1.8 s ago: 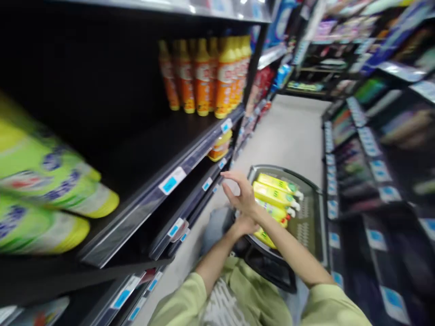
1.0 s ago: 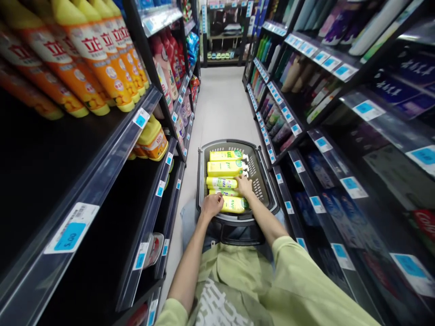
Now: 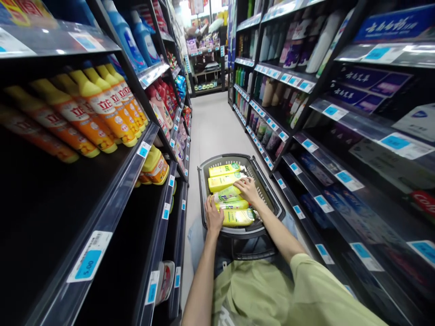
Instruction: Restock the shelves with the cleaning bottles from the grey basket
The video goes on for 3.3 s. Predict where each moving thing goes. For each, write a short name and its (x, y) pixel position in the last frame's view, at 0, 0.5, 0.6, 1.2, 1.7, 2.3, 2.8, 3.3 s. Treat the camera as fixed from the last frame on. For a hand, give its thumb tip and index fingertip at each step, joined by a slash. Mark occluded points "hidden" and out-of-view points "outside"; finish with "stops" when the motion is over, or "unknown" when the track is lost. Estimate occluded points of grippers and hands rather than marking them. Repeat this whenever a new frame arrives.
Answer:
left hand: (219, 209)/(215, 196) (221, 214)/(220, 204) (223, 216)/(221, 206) (229, 214)/(221, 205) stops
right hand: (242, 188)/(233, 185) (238, 189)/(234, 183) (235, 187)/(235, 177) (227, 200)/(223, 194) stops

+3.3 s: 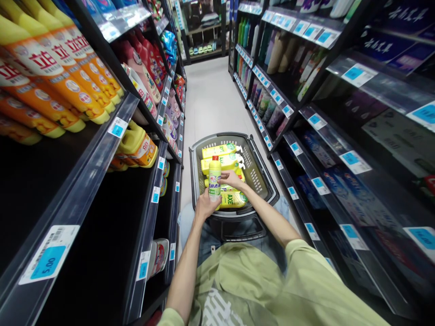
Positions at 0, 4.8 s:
yellow-green detergent bottle with red cap: (215, 178) outside
left hand: (219, 197)/(213, 191) (211, 194)/(210, 195)
right hand: (216, 184)/(213, 177) (220, 172)/(225, 175)

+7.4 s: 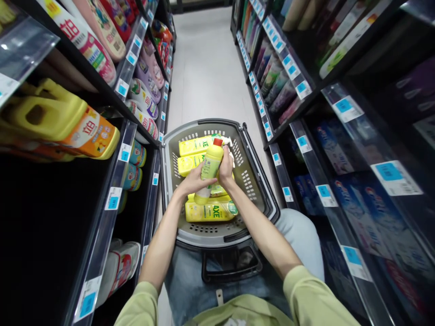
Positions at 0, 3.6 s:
yellow-green detergent bottle with red cap: (211, 166) (179, 162)
left hand: (218, 179)/(214, 164) (161, 152)/(182, 154)

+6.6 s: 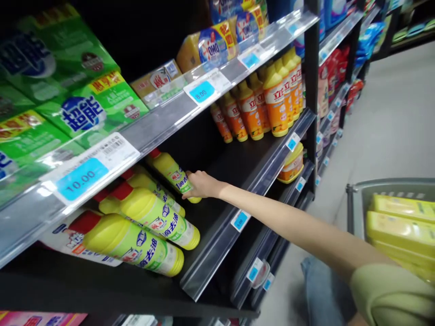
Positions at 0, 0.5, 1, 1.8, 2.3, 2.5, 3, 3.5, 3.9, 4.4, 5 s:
right hand: (182, 199)/(187, 180) (178, 202)/(182, 183) (310, 195)/(300, 181) outside outside outside outside outside outside outside outside

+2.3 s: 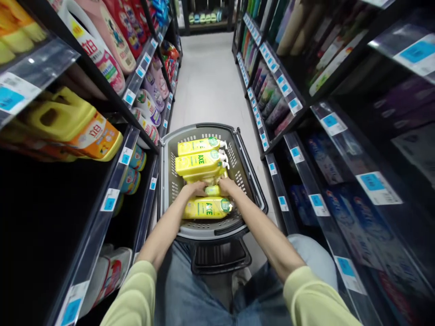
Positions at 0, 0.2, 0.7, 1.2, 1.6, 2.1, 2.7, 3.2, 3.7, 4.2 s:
yellow-green detergent bottle with red cap: (212, 189) (211, 187) (212, 180) (194, 154) (193, 156) (190, 164) stops
left hand: (205, 194)/(209, 186) (204, 195)/(208, 188) (206, 191)/(208, 180) (198, 155)/(191, 151) (196, 152)/(193, 152) (180, 146)/(186, 150) (178, 147)/(188, 148) (183, 150)/(188, 151) stops
right hand: (222, 191)/(217, 184) (218, 189)/(214, 183) (226, 174)/(221, 166) (206, 162)/(201, 165) (202, 179)/(205, 164) (201, 188)/(199, 165) (203, 188)/(201, 169) stops

